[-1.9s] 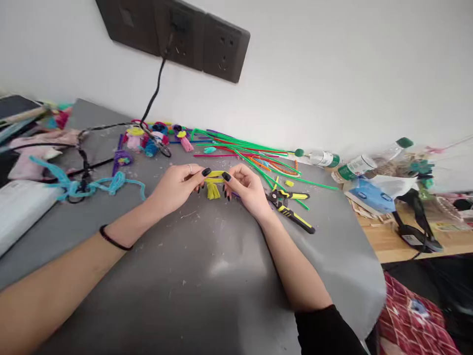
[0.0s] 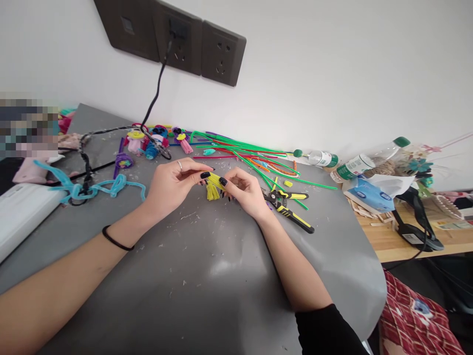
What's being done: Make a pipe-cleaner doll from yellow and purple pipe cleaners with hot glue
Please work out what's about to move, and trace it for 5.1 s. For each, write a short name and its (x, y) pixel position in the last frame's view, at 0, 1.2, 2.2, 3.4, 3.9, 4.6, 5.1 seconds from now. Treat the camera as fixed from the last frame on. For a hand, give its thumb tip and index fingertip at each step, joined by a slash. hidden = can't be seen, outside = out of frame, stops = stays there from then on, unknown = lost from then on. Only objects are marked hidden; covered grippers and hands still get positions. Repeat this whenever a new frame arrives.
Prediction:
left hand: (207, 171)/(211, 172) (212, 171)/(208, 173) (211, 170)/(206, 173) (205, 169)/(206, 168) (208, 180)/(217, 177) (200, 168)/(203, 180) (201, 173)/(208, 176)
right hand: (220, 181)/(224, 186) (217, 182)/(214, 184) (221, 182)/(214, 180) (224, 181)/(214, 178) (226, 180)/(215, 181) (227, 178)/(212, 179) (217, 178)/(208, 176)

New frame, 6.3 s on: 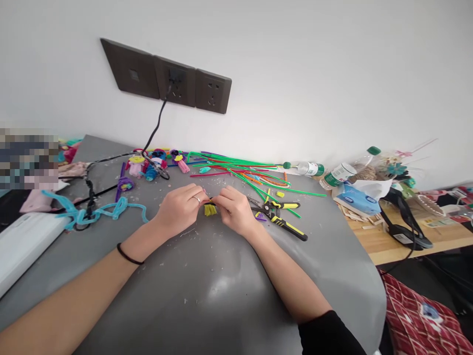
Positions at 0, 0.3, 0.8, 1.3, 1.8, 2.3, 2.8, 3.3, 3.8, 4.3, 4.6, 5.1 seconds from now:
yellow pipe cleaner: (208, 201) (209, 196) (209, 195) (211, 191) (210, 195) (219, 190) (214, 194) (207, 190) (214, 197) (215, 200) stops
left hand: (204, 193)/(206, 204) (205, 193)/(208, 194) (203, 191)/(206, 195) (204, 186)/(203, 190) (208, 193)/(208, 196) (200, 187)/(201, 191) (211, 194)/(212, 191) (207, 189)/(203, 194) (210, 194)/(207, 200) (208, 197)/(205, 202) (213, 205)/(202, 210) (215, 204)/(202, 209)
right hand: (218, 198)/(212, 208) (215, 197)/(210, 199) (218, 195)/(212, 200) (220, 193)/(215, 195) (218, 195)/(214, 199) (230, 182)/(233, 188) (220, 192)/(224, 192) (214, 201)/(219, 206) (224, 187)/(224, 188) (222, 189)/(223, 197) (230, 190)/(223, 199) (223, 188)/(226, 200)

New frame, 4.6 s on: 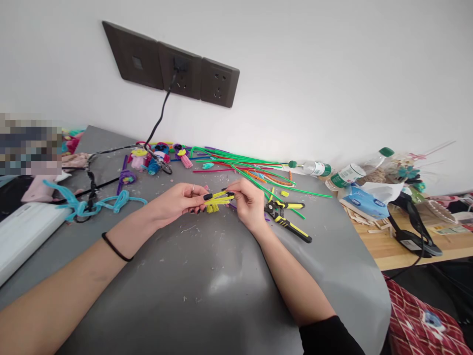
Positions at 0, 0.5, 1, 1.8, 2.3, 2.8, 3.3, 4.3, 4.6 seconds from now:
yellow pipe cleaner: (218, 198) (216, 199) (218, 196) (215, 189) (206, 183) (202, 183) (211, 190) (205, 189) (201, 185)
left hand: (216, 202)/(204, 207) (218, 201)/(204, 206) (215, 199)/(203, 206) (201, 184)/(204, 193) (201, 177)/(198, 182) (199, 178)/(197, 181) (205, 187)/(211, 190) (196, 184)/(195, 191) (191, 181)/(196, 189)
right hand: (233, 187)/(226, 196) (227, 186)/(229, 197) (230, 188)/(231, 197) (227, 185)/(226, 196) (230, 183)/(231, 193) (227, 184)/(228, 196) (221, 192)/(218, 192) (220, 194)/(220, 197) (219, 191)/(220, 204)

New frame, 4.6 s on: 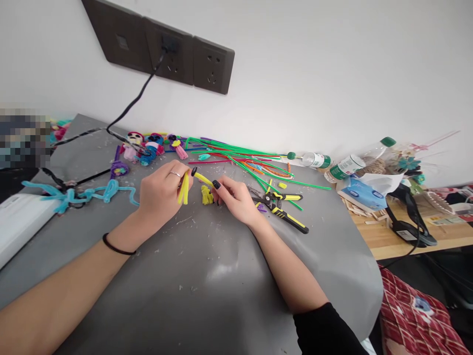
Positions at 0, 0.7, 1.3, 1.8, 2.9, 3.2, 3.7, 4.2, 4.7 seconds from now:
yellow pipe cleaner: (195, 177) (193, 175) (192, 176) (191, 176) (199, 189) (205, 195) (202, 193) (201, 193) (208, 183)
left hand: (185, 172)/(191, 180) (189, 170)/(181, 187) (189, 168)/(182, 184) (186, 168)/(180, 186) (198, 181)/(200, 190) (204, 185)/(201, 194) (202, 184)/(199, 193) (201, 187)/(204, 193) (199, 181)/(200, 189)
right hand: (214, 183)/(216, 196) (207, 193)/(212, 203) (208, 193)/(211, 204) (212, 188)/(220, 204) (211, 195)/(210, 201) (212, 194)/(214, 202) (213, 195)/(217, 203) (214, 197)/(220, 203) (216, 192)/(224, 201)

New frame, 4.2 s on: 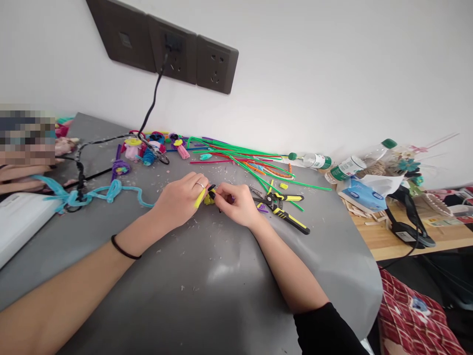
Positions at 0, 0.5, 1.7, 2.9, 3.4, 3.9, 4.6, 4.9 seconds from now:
yellow pipe cleaner: (203, 193) (210, 183) (208, 180) (199, 172) (198, 178) (172, 202) (123, 247) (119, 247)
pink hot glue gun: hidden (36, 175) (36, 175) hidden hidden (69, 100) (171, 196) (168, 212)
left hand: (203, 187)/(206, 193) (202, 181)/(202, 189) (203, 177)/(204, 177) (186, 163)/(181, 167) (188, 167)/(184, 173) (192, 189)/(192, 198) (106, 241)/(98, 249) (101, 240)/(96, 249)

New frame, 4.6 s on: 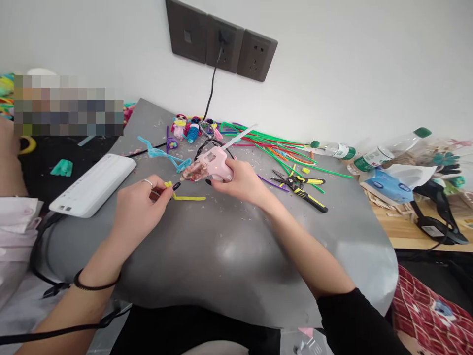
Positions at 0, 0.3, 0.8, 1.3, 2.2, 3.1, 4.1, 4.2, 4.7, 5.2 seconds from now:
pink hot glue gun: (212, 165) (209, 178) (206, 181) (205, 183) (209, 184) (209, 186) (213, 188) (213, 188) (215, 188) (218, 188)
left hand: (171, 189)/(165, 194) (167, 188)/(163, 195) (169, 188)/(165, 194) (171, 188)/(167, 194) (172, 188)/(170, 195) (174, 190)/(176, 196) stops
right hand: (214, 181)/(222, 178) (212, 193)/(216, 190) (208, 196)/(213, 190) (209, 196)/(213, 189) (216, 197)/(218, 189) (216, 199)/(218, 192) (221, 202)/(222, 193) (222, 202)/(222, 193) (224, 202)/(223, 193) (227, 203)/(225, 191)

